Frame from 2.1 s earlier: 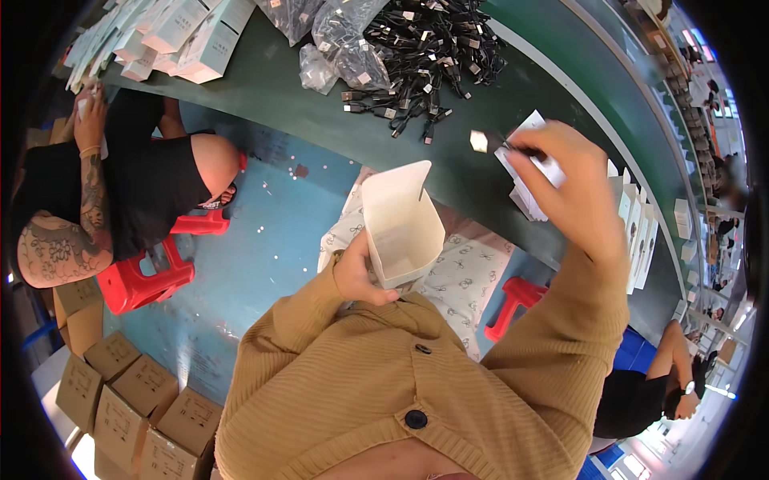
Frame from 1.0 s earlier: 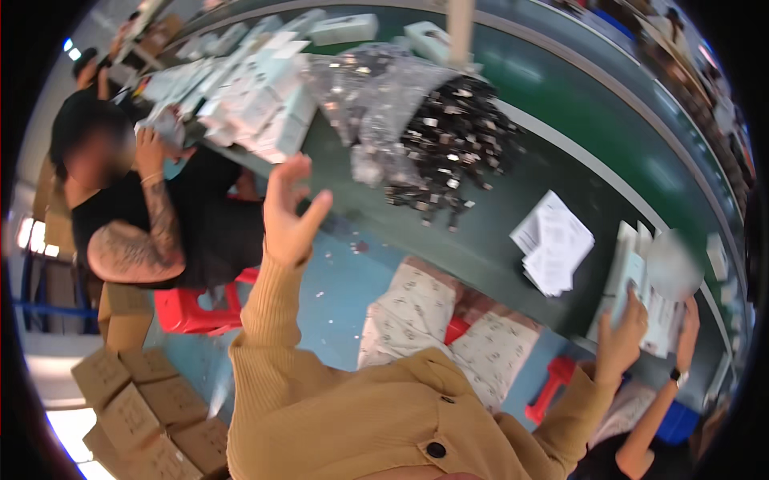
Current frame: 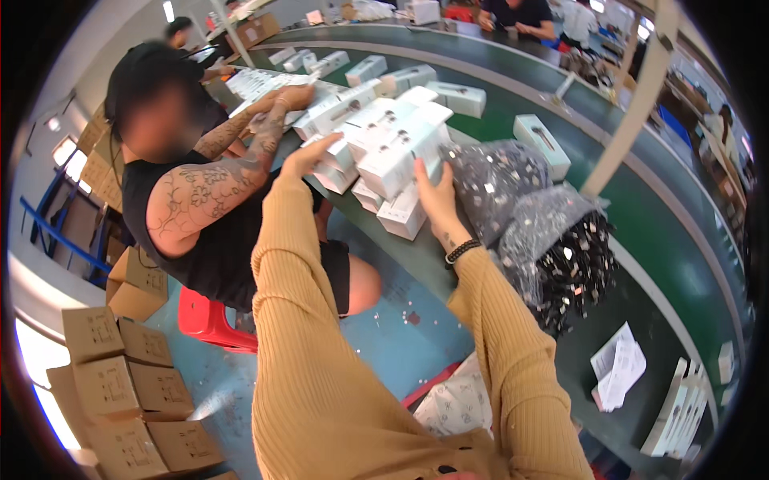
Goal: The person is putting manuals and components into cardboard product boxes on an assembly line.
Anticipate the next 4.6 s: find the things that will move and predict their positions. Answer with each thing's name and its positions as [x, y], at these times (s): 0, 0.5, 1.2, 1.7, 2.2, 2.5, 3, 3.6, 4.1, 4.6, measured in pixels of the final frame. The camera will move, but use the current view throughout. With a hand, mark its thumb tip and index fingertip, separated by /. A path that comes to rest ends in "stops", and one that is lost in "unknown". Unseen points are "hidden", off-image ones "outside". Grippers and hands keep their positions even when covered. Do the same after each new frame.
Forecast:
white product box: hidden hidden [460, 226] [564, 409] [544, 439] [561, 435] [597, 429] [578, 411] [583, 408] [592, 410]
white product box: hidden hidden hidden hidden [501, 455] [536, 447] stops
white product box: hidden hidden hidden [401, 398] [454, 446] [470, 450] [499, 466] stops
white paper manual: hidden hidden hidden hidden hidden hidden hidden [618, 371] [619, 367] [669, 385]
left hand: [345, 136]/[340, 141] [340, 138]/[354, 161] [328, 228]/[343, 224] [428, 449]/[434, 407] outside outside [514, 473]/[553, 406] [510, 424]/[540, 363] [526, 432]/[554, 384] [546, 437]/[565, 381]
right hand: [420, 165]/[448, 164] [423, 157]/[443, 157] [420, 247]/[450, 208] [537, 428]/[554, 361] [539, 445]/[552, 400] [554, 447]/[568, 403] [586, 454]/[587, 404] [604, 405]/[616, 386] [620, 392]/[620, 383] [691, 398]/[696, 387]

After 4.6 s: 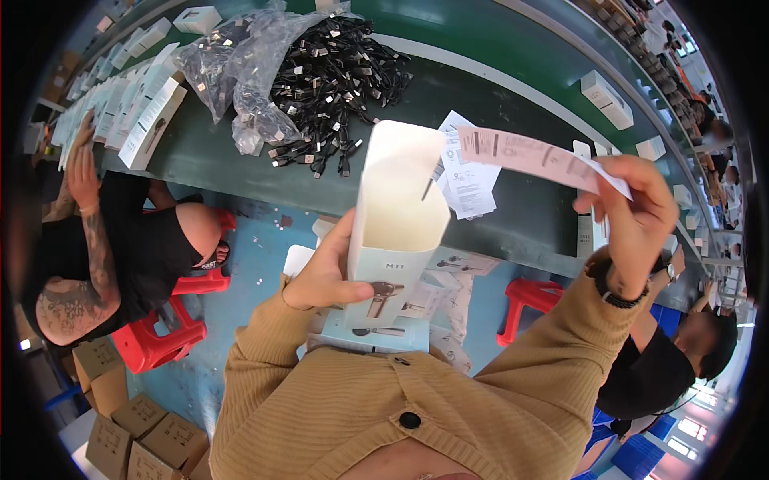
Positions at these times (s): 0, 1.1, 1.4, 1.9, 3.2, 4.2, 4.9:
white product box: [392, 234] [296, 249] [358, 263] [410, 226] [570, 216] stops
white product box: [418, 298] [418, 298] hidden hidden [300, 292] [342, 253] [382, 252]
black USB cable: hidden [373, 139] [426, 287] hidden hidden hidden hidden
white paper manual: [541, 158] [313, 263] hidden hidden hidden hidden hidden
white paper manual: hidden hidden hidden hidden [455, 158] [463, 170] [412, 246]
left hand: [371, 291]/[383, 208] [315, 335]/[305, 221] [358, 333]/[343, 230] [384, 336]/[375, 212] [270, 337]/[306, 248] [355, 316]/[329, 220] [385, 318]/[366, 225]
right hand: [599, 170]/[598, 151] [383, 143]/[387, 138] [491, 260]/[487, 259] [435, 311]/[467, 232] [402, 257]/[412, 217] [480, 196]/[485, 191] [473, 215]/[452, 197]

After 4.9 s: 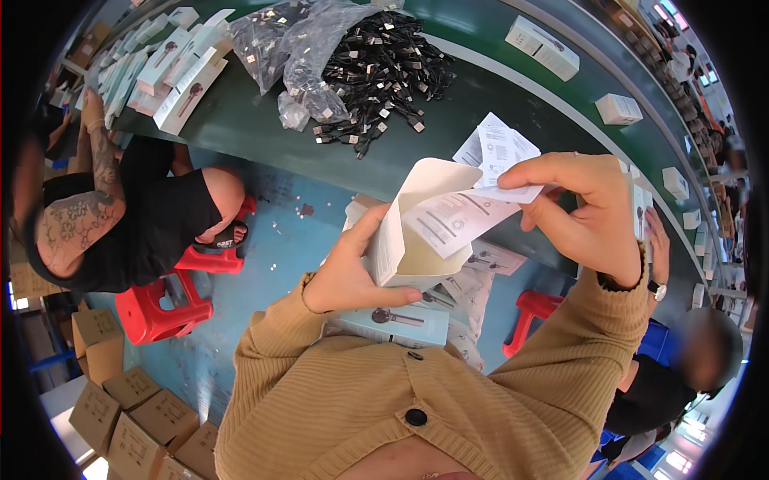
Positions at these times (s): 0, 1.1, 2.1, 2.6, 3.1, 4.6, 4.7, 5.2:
white product box: [421, 234] [353, 214] [380, 211] [585, 229] [603, 222] stops
white product box: [495, 258] [495, 258] [495, 258] [495, 258] [474, 244] [396, 234] [407, 229] [439, 234]
white paper manual: [469, 214] [348, 237] [392, 227] hidden hidden hidden hidden hidden
white paper manual: hidden hidden hidden [499, 167] [499, 167] [500, 162] [503, 161] [514, 219]
left hand: [417, 299]/[407, 206] [376, 285]/[354, 201] [398, 290]/[372, 193] [375, 244]/[350, 165] [395, 250]/[390, 205] [392, 308]/[382, 216] [399, 307]/[386, 211] [420, 301]/[415, 215]
right hand: [520, 196]/[504, 176] [408, 110]/[429, 99] [421, 306]/[422, 239] [580, 247]/[595, 228] [498, 278]/[508, 270] [502, 204]/[500, 188] [516, 191]/[514, 181] [584, 220]/[572, 202]

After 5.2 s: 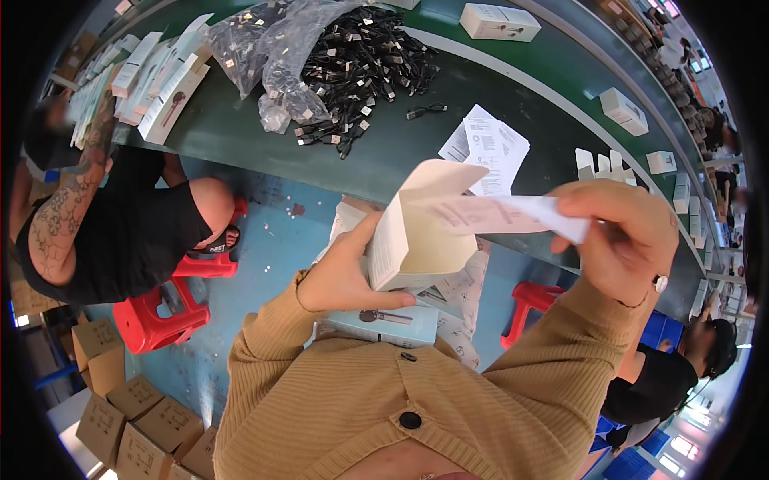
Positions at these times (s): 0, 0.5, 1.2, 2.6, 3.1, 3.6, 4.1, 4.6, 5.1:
white product box: [421, 234] [378, 229] [410, 229] [601, 220] [601, 220] [601, 220] [601, 220] hidden hidden
white product box: [448, 270] [448, 270] hidden [434, 250] [368, 303] [304, 261] [374, 236] [401, 229] [318, 234]
black USB cable: [427, 110] [427, 110] [394, 267] hidden hidden hidden hidden hidden hidden
white paper manual: [499, 216] [367, 250] [388, 249] hidden hidden hidden hidden hidden hidden
white paper manual: hidden hidden hidden [488, 157] [488, 157] [489, 157] [515, 158] [460, 231] [318, 253]
left hand: [408, 300]/[400, 213] [383, 298]/[369, 218] [413, 297]/[397, 208] [383, 304]/[386, 252] [350, 366]/[375, 256] [313, 322]/[300, 227] [390, 280]/[364, 207] [406, 281]/[375, 194] [350, 274]/[306, 212]
right hand: [574, 215]/[559, 197] [436, 109]/[431, 88] [443, 305]/[434, 251] [445, 277]/[441, 239] [460, 353]/[424, 292] [488, 204]/[489, 174] [533, 166]/[533, 158] [507, 237]/[489, 214] [380, 157]/[354, 145]

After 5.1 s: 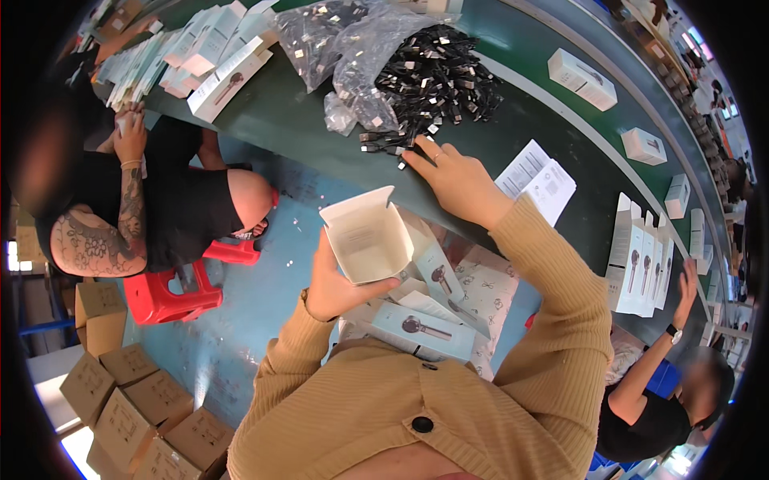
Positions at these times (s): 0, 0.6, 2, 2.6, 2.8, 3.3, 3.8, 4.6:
white product box: [367, 240] [419, 252] [643, 263] stops
white product box: [435, 270] [435, 270] [435, 270] [435, 270] [435, 270] [418, 259] [375, 218] [430, 247]
black USB cable: [408, 154] [412, 257] hidden hidden hidden hidden hidden hidden
white paper manual: [547, 192] [547, 192] [553, 195] [554, 192] [555, 194] [571, 213] [419, 281] [530, 270]
left hand: [398, 284]/[362, 218] [432, 287]/[415, 217] [251, 94]/[216, 69] [392, 268]/[405, 241] [420, 271]/[426, 245] [387, 249]/[378, 241] [352, 214]/[350, 206] [418, 309]/[404, 229]
right hand: [439, 176]/[416, 159] [449, 279]/[431, 266] [517, 222]/[532, 196] [534, 206]/[534, 207] [536, 212]/[538, 214] [586, 219]/[588, 217] [434, 251]/[429, 253] [561, 255]/[550, 245]

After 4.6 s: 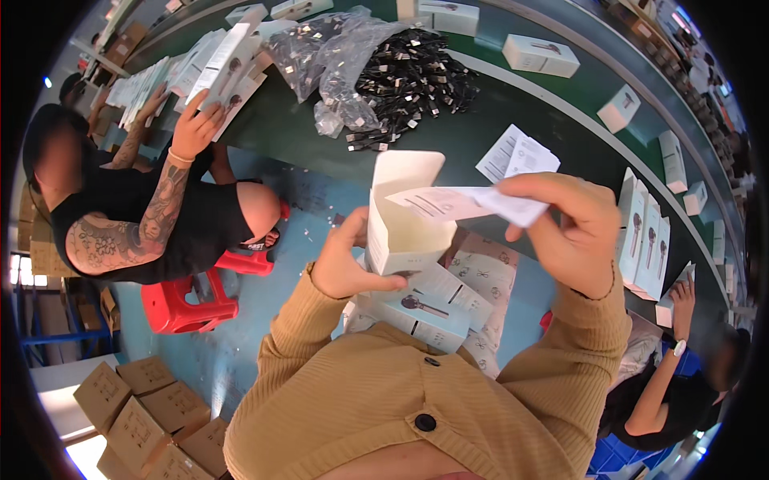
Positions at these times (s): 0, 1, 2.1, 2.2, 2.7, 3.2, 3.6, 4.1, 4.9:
white product box: [408, 222] [378, 208] [587, 209] [606, 226] [613, 212] stops
white product box: [454, 292] [454, 292] [454, 292] [454, 292] [445, 290] [442, 273] [400, 242] [397, 232] [429, 231]
white paper manual: [469, 203] [377, 238] hidden hidden hidden hidden hidden hidden hidden
left hand: [403, 284]/[387, 210] [389, 262]/[365, 202] [451, 276]/[447, 196] [433, 273]/[438, 216] [415, 270]/[412, 262] [412, 287]/[407, 254] [426, 293]/[424, 236] [425, 284]/[390, 210] [435, 279]/[408, 201]
right hand: [520, 203]/[500, 189] [434, 112]/[449, 109] [575, 247]/[597, 226] [599, 246]/[618, 230] [499, 209]/[509, 184] [463, 325]/[464, 216] [459, 198]/[484, 157] [489, 167]/[509, 158] [544, 159]/[544, 151]

